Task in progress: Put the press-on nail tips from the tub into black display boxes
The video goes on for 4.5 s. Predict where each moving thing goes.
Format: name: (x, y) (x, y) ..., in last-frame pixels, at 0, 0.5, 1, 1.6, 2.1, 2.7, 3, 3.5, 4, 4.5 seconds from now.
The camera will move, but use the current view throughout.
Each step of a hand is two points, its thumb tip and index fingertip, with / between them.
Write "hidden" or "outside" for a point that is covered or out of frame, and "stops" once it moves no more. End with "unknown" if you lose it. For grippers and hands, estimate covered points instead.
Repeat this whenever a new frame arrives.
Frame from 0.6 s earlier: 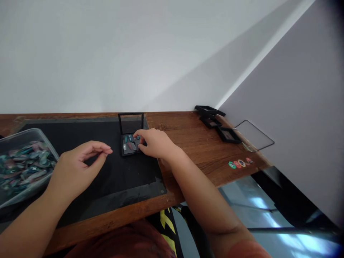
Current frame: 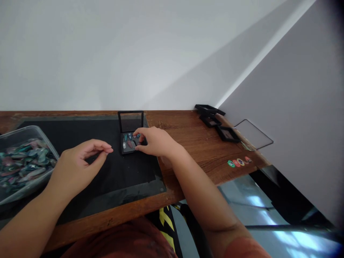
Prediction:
purple press-on nail tip: (137, 143) (136, 142) (122, 155) (118, 161) (119, 160) (117, 161) (115, 164) (112, 166) (109, 161) (109, 161)
left hand: (106, 151)/(108, 150) (106, 152)/(107, 150) (111, 157)/(112, 152) (117, 162)/(123, 156) (119, 163)/(124, 161) (119, 165)/(122, 164) (115, 167)/(120, 165) (113, 169)/(118, 171) (110, 166)/(115, 169) (110, 165)/(114, 173)
right hand: (138, 148)/(134, 137) (139, 149)/(135, 138) (123, 163)/(131, 149) (122, 163)/(127, 159) (122, 163)/(127, 162) (122, 165)/(126, 163) (117, 171)/(125, 164) (114, 173)/(122, 167) (113, 174)/(113, 169) (113, 171)/(113, 170)

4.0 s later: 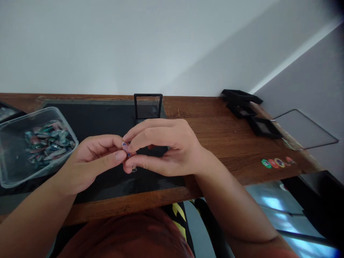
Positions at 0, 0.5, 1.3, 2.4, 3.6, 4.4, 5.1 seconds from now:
purple press-on nail tip: (126, 148) (127, 147) (160, 128) (151, 136) (156, 137) (154, 135) hidden
left hand: (127, 153)/(133, 157) (127, 152)/(131, 161) (128, 135)/(128, 129) (132, 139)/(126, 133) (131, 141)/(126, 136) stops
right hand: (131, 163)/(130, 156) (132, 160)/(131, 158) (160, 133)/(162, 124) (157, 137)/(146, 133) (160, 142)/(154, 137) (156, 139)/(153, 137) (154, 131)/(162, 133)

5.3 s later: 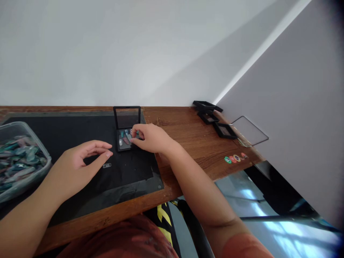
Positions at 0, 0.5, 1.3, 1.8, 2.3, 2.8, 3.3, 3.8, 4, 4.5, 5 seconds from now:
grey press-on nail tip: (130, 137) (130, 138) (107, 149) (106, 154) (106, 150) (107, 152) (108, 158) (108, 157) (109, 158) (111, 155) (112, 154)
left hand: (111, 153)/(109, 148) (111, 153)/(109, 148) (112, 153)/(109, 151) (108, 148)/(110, 152) (108, 149)/(110, 149) (107, 149)/(107, 154) (108, 156)/(107, 159) (109, 158)/(107, 159) (109, 158)/(107, 158) (110, 157)/(108, 158) (110, 156)/(110, 155)
right hand: (132, 140)/(134, 139) (131, 141)/(131, 141) (108, 148)/(117, 150) (111, 158)/(114, 158) (112, 157)/(115, 156) (115, 158)/(106, 145) (111, 164)/(105, 153) (112, 163)/(106, 154) (112, 162)/(107, 154) (117, 158)/(109, 152) (120, 157)/(109, 152)

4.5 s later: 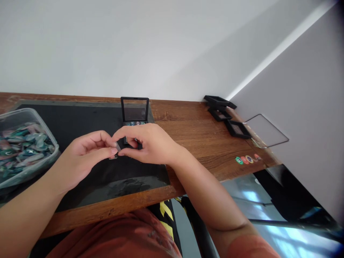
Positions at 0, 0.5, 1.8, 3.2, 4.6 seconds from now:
grey press-on nail tip: (118, 146) (119, 146) (137, 134) (138, 132) hidden
gold-decorated press-on nail tip: (113, 158) (113, 158) hidden (116, 137) (116, 140)
left hand: (116, 149)/(114, 150) (116, 148)/(116, 147) (114, 149)/(110, 151) (115, 139)/(114, 140) (117, 144)/(113, 150)
right hand: (123, 150)/(115, 144) (126, 149)/(116, 143) (138, 138)/(138, 131) (139, 136)/(139, 132) (118, 141)/(117, 138)

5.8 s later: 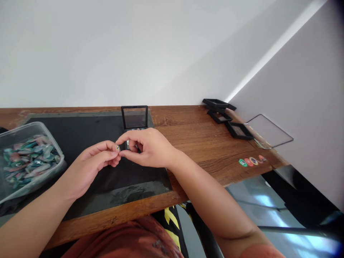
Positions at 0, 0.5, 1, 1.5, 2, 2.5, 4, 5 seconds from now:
gold-decorated press-on nail tip: (118, 148) (116, 148) (114, 148) (109, 147) (113, 150) (118, 145) (113, 144) (151, 127)
left hand: (118, 151)/(116, 154) (116, 150)/(115, 155) (115, 151)/(114, 156) (115, 148)/(114, 152) (121, 154)/(120, 158) (119, 152)/(125, 153) (114, 146)/(109, 168) (122, 150)/(132, 156)
right hand: (123, 153)/(117, 146) (117, 154)/(115, 144) (117, 154)/(113, 146) (117, 155)/(111, 147) (115, 153)/(116, 158) (120, 143)/(122, 147) (113, 152)/(112, 143) (150, 133)/(145, 128)

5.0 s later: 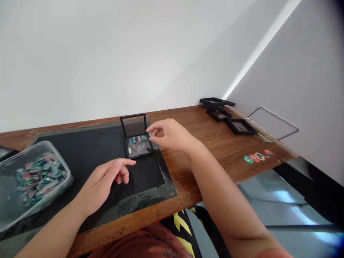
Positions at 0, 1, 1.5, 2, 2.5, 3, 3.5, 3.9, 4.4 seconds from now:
gold-decorated press-on nail tip: (150, 135) (149, 144) (148, 145) hidden hidden hidden hidden hidden hidden
left hand: (123, 161)/(134, 165) (126, 170)/(137, 174) (123, 167)/(136, 169) (127, 169)/(136, 172) (128, 169)/(136, 174) (129, 171)/(136, 172) (131, 171)/(136, 173) stops
right hand: (149, 141)/(144, 136) (150, 150)/(148, 142) (150, 149)/(150, 145) (142, 149)/(144, 148) (138, 158)/(139, 157) (145, 154)/(140, 156) (133, 153)/(135, 148) (136, 149)/(138, 151) (136, 147)/(142, 151)

